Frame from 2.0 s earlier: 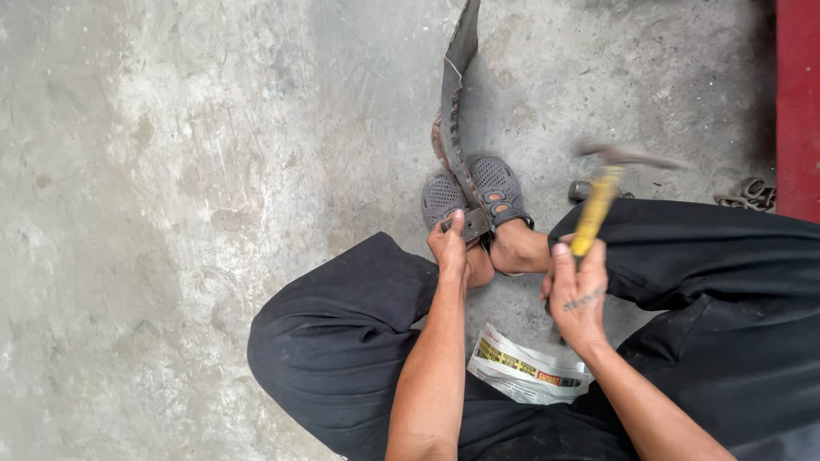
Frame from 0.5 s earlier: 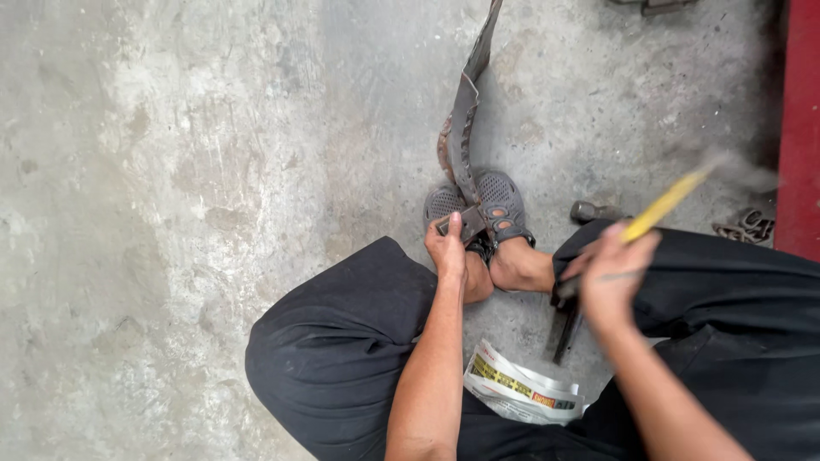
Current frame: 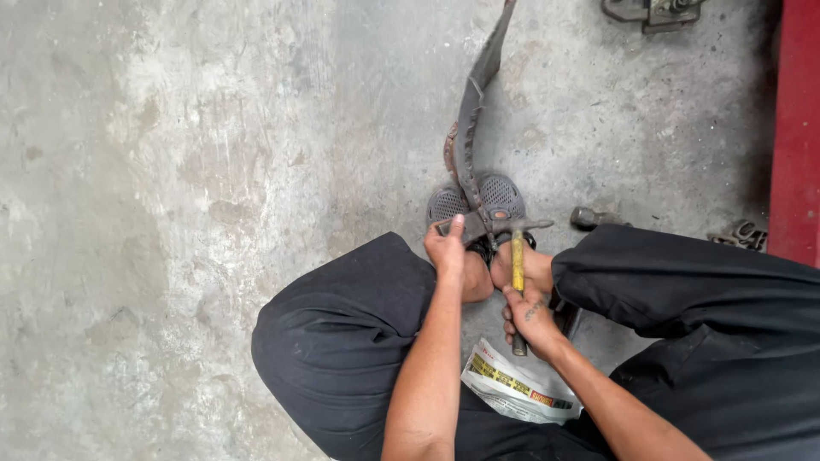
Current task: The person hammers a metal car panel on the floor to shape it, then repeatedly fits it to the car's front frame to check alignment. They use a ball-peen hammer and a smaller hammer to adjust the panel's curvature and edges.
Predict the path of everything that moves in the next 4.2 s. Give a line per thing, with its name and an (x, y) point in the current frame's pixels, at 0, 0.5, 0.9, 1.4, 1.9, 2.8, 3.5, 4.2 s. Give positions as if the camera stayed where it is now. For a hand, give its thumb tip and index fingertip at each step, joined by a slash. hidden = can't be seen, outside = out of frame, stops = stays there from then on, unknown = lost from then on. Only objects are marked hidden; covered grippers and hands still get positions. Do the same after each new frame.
yellow-handled hammer: (518, 266) (522, 272) (520, 276) (525, 263) (526, 255) (718, 173) (530, 255) (584, 214)
small steel dolly block: (469, 227) (473, 234) (483, 242) (482, 251) (485, 251) (485, 252) (480, 256) (480, 257)
left hand: (463, 219)/(460, 222) (473, 224)/(465, 225) (478, 233)/(470, 232) (478, 244)/(464, 247) (476, 244)/(463, 245) (479, 245)/(466, 245) (472, 250)/(459, 248) (470, 251)/(462, 250)
right hand: (502, 285)/(507, 294) (511, 291)/(515, 294) (505, 295)/(509, 297) (511, 277)/(514, 283) (525, 268)/(525, 274) (671, 206)/(667, 212) (531, 268)/(532, 282) (576, 244)/(572, 254)

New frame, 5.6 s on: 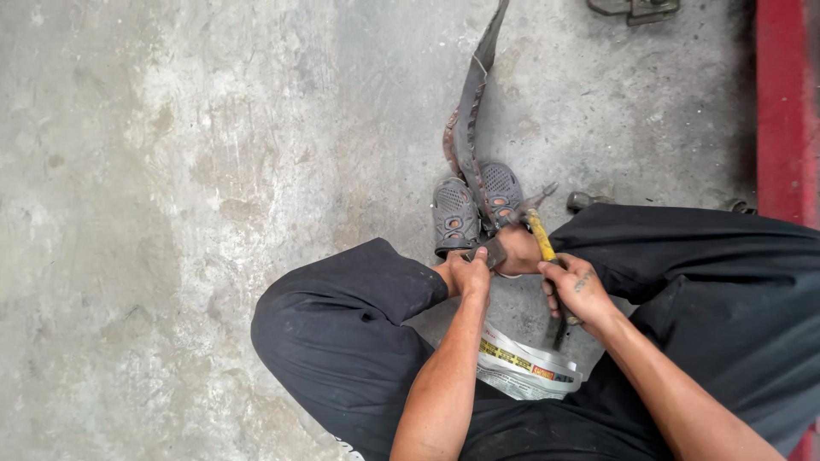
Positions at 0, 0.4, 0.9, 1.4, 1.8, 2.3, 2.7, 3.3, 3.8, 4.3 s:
yellow-handled hammer: (542, 239) (515, 261) (517, 261) (529, 251) (518, 258) (550, 239) (530, 244) (513, 238) (535, 179) (580, 183)
small steel dolly block: (489, 252) (482, 232) (480, 232) (481, 230) (483, 231) (480, 229) (476, 222) (470, 209) (492, 231) (516, 255)
left hand: (483, 246)/(475, 247) (477, 228)/(468, 225) (474, 229)/(463, 225) (475, 226)/(465, 222) (476, 229)/(464, 222) (473, 225)/(466, 222) (469, 218)/(464, 217) (464, 206)/(458, 206) (491, 233)/(478, 232) (478, 185)/(471, 182)
right hand: (541, 262)/(541, 269) (503, 281)/(514, 269) (506, 288)/(511, 287) (518, 285)/(522, 285) (513, 291)/(517, 293) (527, 275)/(531, 281) (513, 274)/(517, 276) (504, 265)/(506, 268) (552, 194)/(543, 183) (552, 215)/(548, 197)

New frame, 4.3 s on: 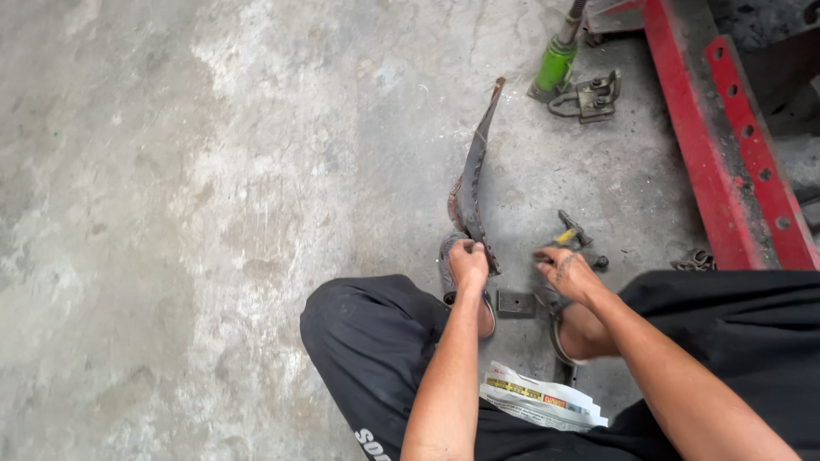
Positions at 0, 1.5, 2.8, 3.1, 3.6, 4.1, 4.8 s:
curved rusty metal car panel: (470, 183) outside outside outside outside outside outside
left hand: (478, 244)/(471, 243) outside unknown
right hand: (543, 266)/(538, 253) (779, 175)/(802, 151) outside outside outside outside outside

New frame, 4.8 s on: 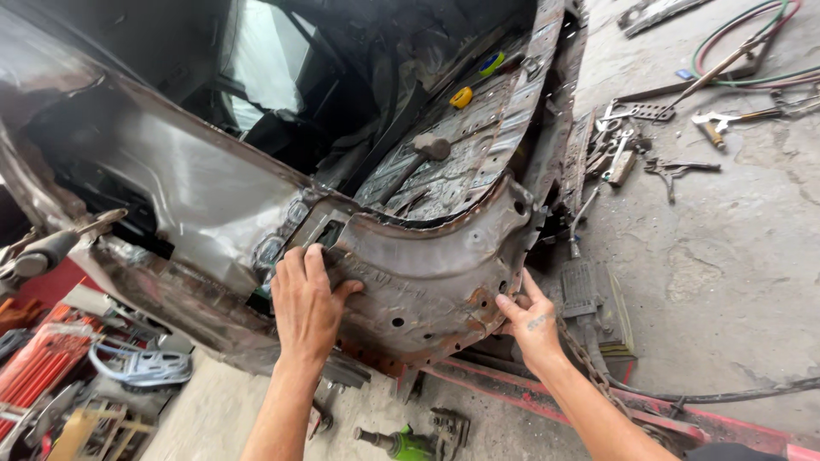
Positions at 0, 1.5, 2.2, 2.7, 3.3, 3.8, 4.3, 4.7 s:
curved rusty metal car panel: (420, 282) (419, 279) (440, 270) (443, 268) (442, 264) (435, 269) stops
left hand: (359, 285)/(318, 244) (356, 288)/(323, 242) (436, 313)/(400, 260) (439, 311)/(404, 259) (439, 306)/(405, 251) (403, 285)/(344, 239) (400, 290)/(345, 240) (400, 292)/(345, 241)
right hand: (499, 298)/(516, 265) (497, 302)/(506, 276) (501, 289)/(502, 272) (508, 288)/(506, 274) (509, 282)/(509, 275) (499, 293)/(505, 271) stops

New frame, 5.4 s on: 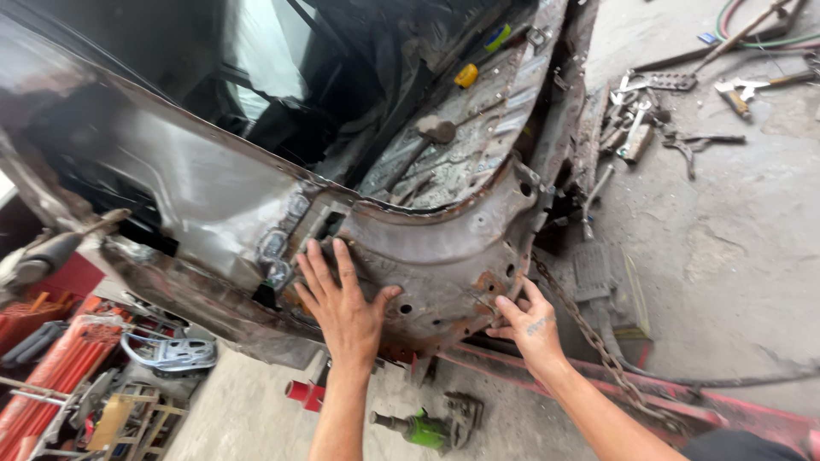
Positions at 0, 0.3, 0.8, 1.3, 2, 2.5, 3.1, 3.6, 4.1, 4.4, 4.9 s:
left hand: (399, 289)/(336, 240) (397, 288)/(331, 239) (393, 285)/(353, 243) (394, 288)/(356, 245) (394, 288)/(357, 247) (349, 296)/(357, 252) (336, 302)/(309, 260) (249, 321)/(236, 293) (337, 270)/(300, 241) (342, 272)/(308, 248) (283, 294)/(271, 277)

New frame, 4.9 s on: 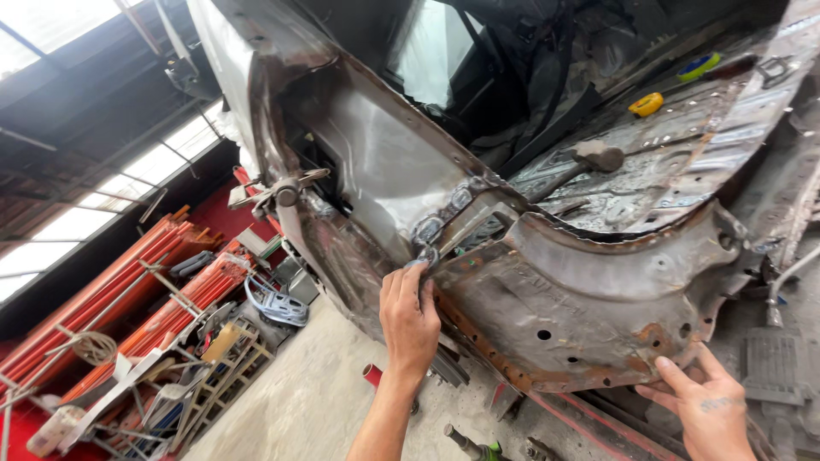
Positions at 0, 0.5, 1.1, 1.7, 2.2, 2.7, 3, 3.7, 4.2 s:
left hand: (430, 283)/(425, 263) (441, 307)/(421, 275) (430, 281)/(423, 267) (430, 282)/(403, 264) (432, 280)/(387, 259) (437, 276)/(379, 264) (433, 280)/(387, 262) stops
right hand: (664, 361)/(668, 341) (675, 353)/(678, 336) (667, 358)/(668, 339) (670, 359)/(672, 342) (681, 349)/(681, 342) (681, 354)/(680, 353) (676, 360)/(677, 353) stops

